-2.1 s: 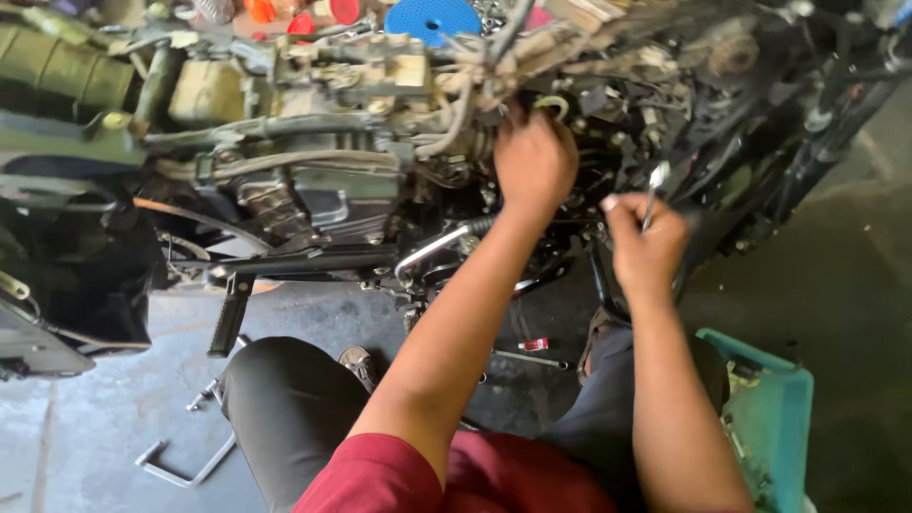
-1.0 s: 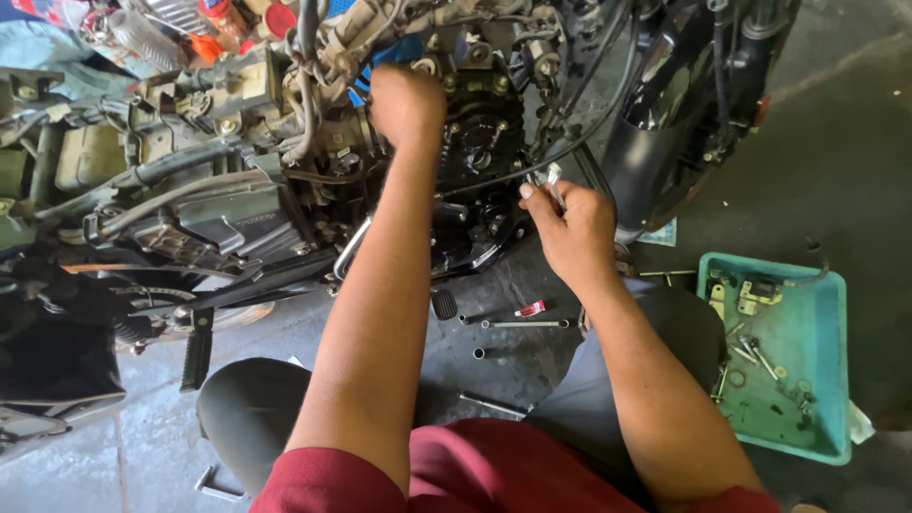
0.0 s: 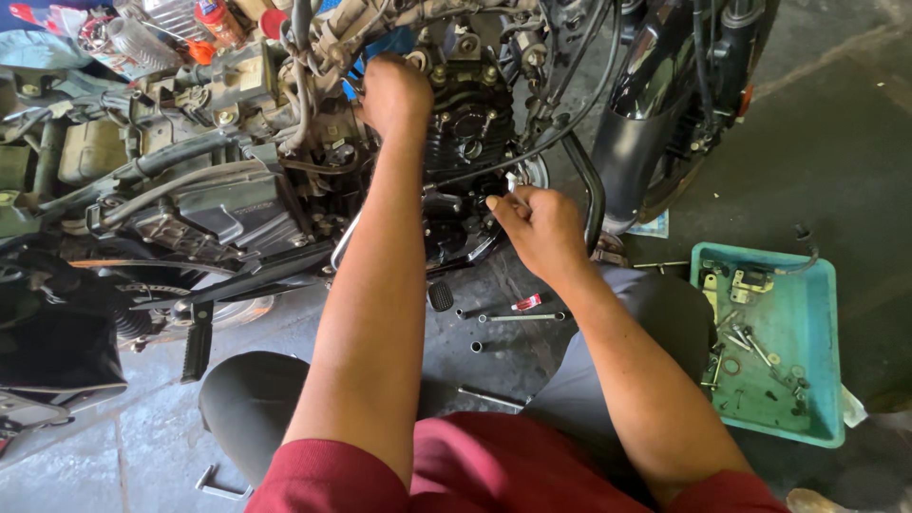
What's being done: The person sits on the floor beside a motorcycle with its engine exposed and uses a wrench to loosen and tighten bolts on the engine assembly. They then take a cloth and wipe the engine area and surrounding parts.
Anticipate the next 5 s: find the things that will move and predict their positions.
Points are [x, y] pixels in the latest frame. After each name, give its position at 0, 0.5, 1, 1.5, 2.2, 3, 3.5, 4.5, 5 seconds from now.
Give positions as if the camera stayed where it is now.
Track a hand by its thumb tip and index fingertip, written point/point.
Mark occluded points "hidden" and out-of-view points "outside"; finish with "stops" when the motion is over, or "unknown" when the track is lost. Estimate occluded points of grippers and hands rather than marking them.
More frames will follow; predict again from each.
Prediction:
silver ring wrench: [519, 204] [518, 202] [531, 196] [515, 198] [524, 202] [516, 202] [507, 214] [477, 208] [474, 211]
right hand: [490, 200]/[514, 221] [490, 199]/[511, 214] [500, 196]/[514, 208] [484, 204]/[506, 217] [494, 208]/[516, 213] [487, 210]/[505, 215] [495, 223]/[501, 219] [483, 217]/[483, 214] [481, 220]/[481, 217]

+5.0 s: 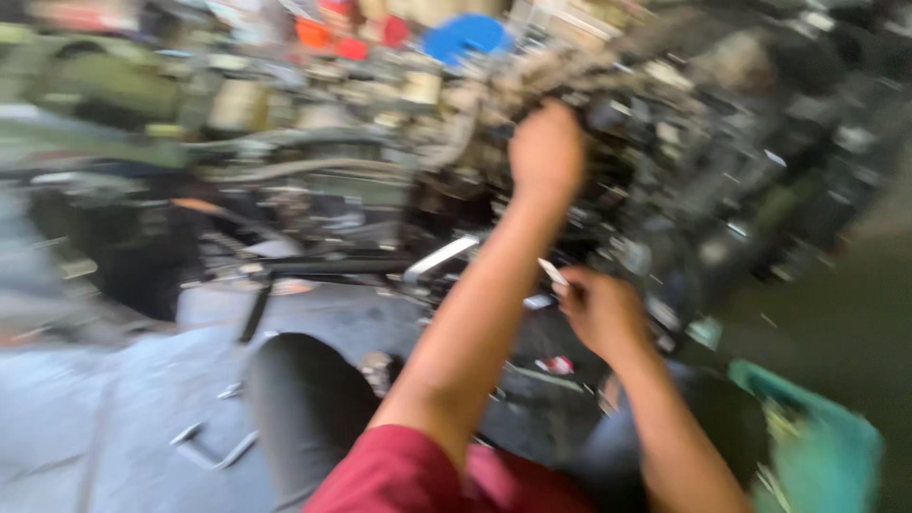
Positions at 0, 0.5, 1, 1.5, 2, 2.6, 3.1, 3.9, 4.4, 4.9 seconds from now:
silver ring wrench: [557, 276] [573, 277] [567, 289] [562, 292] [551, 291] [539, 292] [536, 295] [552, 305] [564, 300] [588, 131]
left hand: [562, 123]/[559, 126] [585, 105]/[587, 113] [568, 108]/[566, 118] [563, 147]/[551, 123] [561, 150]/[548, 124] [564, 154]/[548, 120] [563, 130]/[546, 125] [550, 121]/[529, 123] [554, 131]/[550, 126] [560, 145]/[554, 119]
right hand: [563, 288]/[562, 285] [575, 285]/[574, 280] [571, 296]/[575, 295] [567, 301]/[567, 297] [557, 302]/[556, 295] [546, 305]/[545, 298] [545, 304]/[540, 304] [561, 310]/[561, 310] [572, 309]/[570, 307] [579, 133]/[587, 135]

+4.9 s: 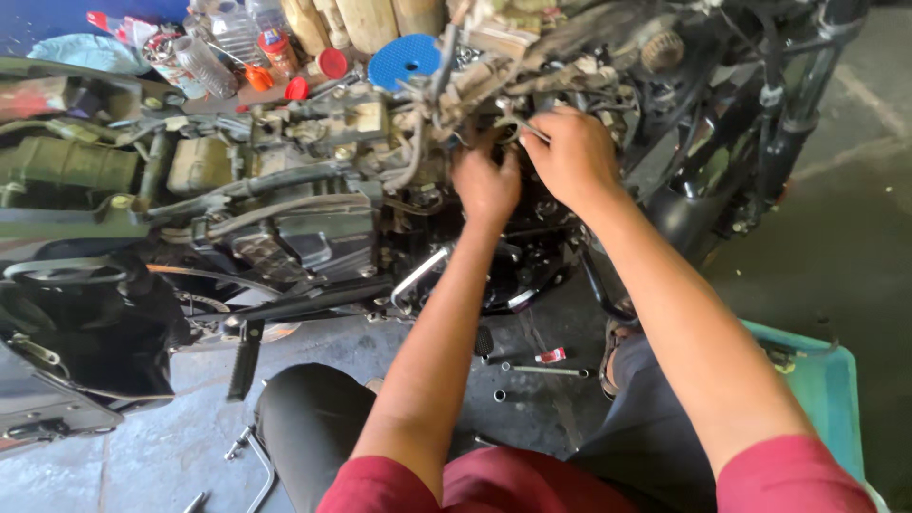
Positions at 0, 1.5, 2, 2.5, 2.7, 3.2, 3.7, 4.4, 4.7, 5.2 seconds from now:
silver ring wrench: [534, 131] [518, 111] [598, 210] [578, 255] [579, 257] [572, 262] [600, 262] [581, 270] [571, 273] [573, 278]
left hand: [513, 148]/[502, 126] [514, 149]/[501, 123] [517, 149]/[500, 130] [520, 151]/[505, 128] [522, 151]/[508, 129] [516, 130]/[504, 139] [513, 115]/[490, 119] [513, 118]/[500, 125] [512, 119]/[496, 124] [508, 126]/[491, 130]
right hand: [527, 134]/[534, 135] [511, 124]/[516, 114] [553, 212]/[552, 208] [556, 262]/[555, 259] [558, 265]/[557, 263] [556, 263]/[555, 259] [587, 266]/[582, 262] [571, 273]/[571, 276] [560, 274]/[563, 280] [563, 283]/[569, 285]

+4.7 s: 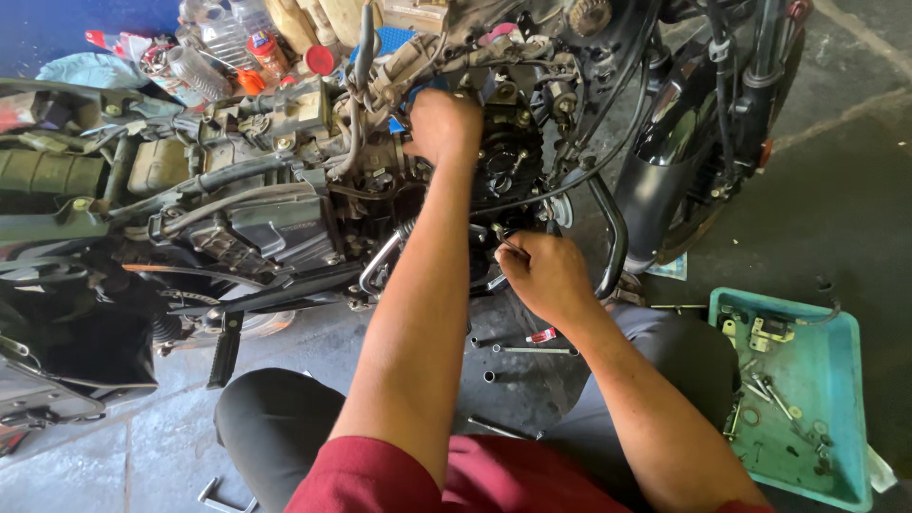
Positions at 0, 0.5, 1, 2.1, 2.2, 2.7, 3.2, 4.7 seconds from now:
silver ring wrench: [513, 248] [514, 253] [497, 254] [499, 270] [499, 272] [500, 281] [520, 285] [500, 160]
left hand: [456, 98]/[444, 105] [454, 105]/[440, 111] [460, 99]/[442, 106] [447, 83]/[430, 85] [449, 90]/[433, 92] [457, 97]/[437, 98] [458, 105]/[448, 109] [431, 222]/[409, 216]
right hand: [501, 250]/[507, 255] [503, 258]/[511, 259] [487, 260]/[495, 262] [488, 274]/[496, 274] [489, 276]/[495, 277] [500, 287]/[504, 283] [531, 284]/[535, 285] [481, 125]/[477, 145]

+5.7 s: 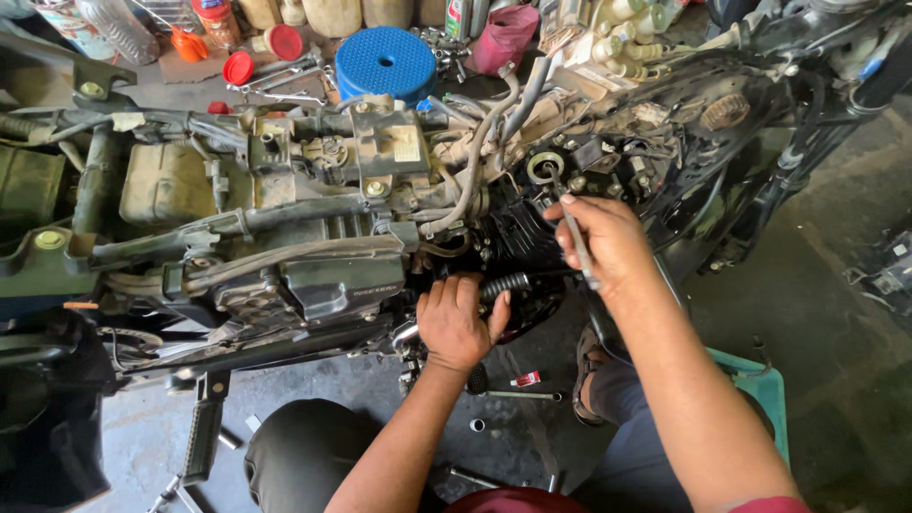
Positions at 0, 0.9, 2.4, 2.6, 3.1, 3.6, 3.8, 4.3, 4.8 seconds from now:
silver ring wrench: [574, 234] [569, 229] [604, 300] [579, 319] [609, 336] [576, 339] [571, 339] [571, 344] [567, 347]
left hand: [506, 291]/[477, 279] [506, 291]/[479, 279] [570, 216]/[555, 191] [543, 169]/[534, 164] [562, 141]/[549, 136] [561, 139]/[552, 140] [555, 142]/[546, 142] [549, 142]/[539, 142] [549, 139]/[538, 139]
right hand: [567, 196]/[551, 216] [566, 193]/[546, 209] [604, 280]/[583, 296] [584, 318]/[569, 329] [606, 332]/[589, 340] [576, 344]/[574, 347] [573, 345]/[571, 348] [573, 350]/[577, 355] [569, 354]/[576, 358]

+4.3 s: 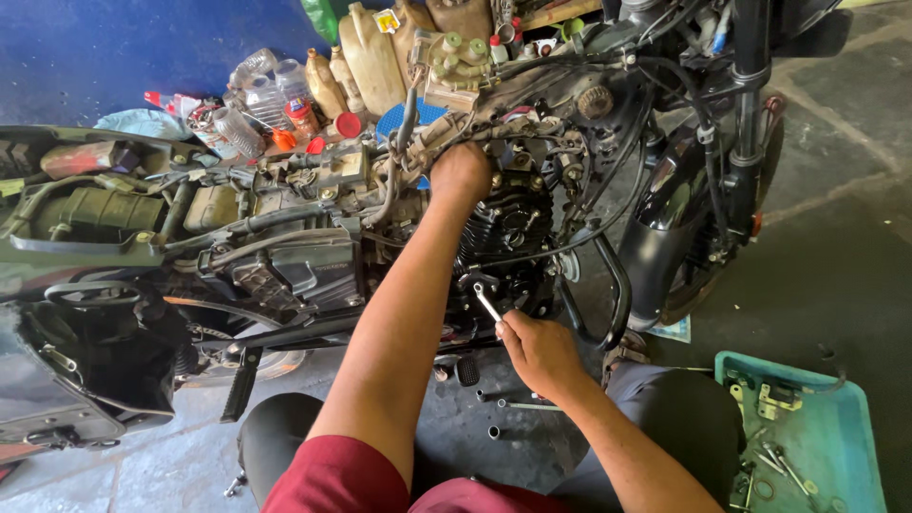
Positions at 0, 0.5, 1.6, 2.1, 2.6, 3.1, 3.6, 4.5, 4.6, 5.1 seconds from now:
silver ring wrench: [500, 321] [498, 324] [499, 323] [501, 314] [502, 312] [500, 311] [495, 329] [494, 337] stops
right hand: [499, 324]/[509, 332] [498, 329]/[510, 336] [501, 334]/[507, 332] [503, 320]/[504, 326] [504, 319]/[506, 325] [504, 319]/[504, 325] [497, 337]/[504, 337] stops

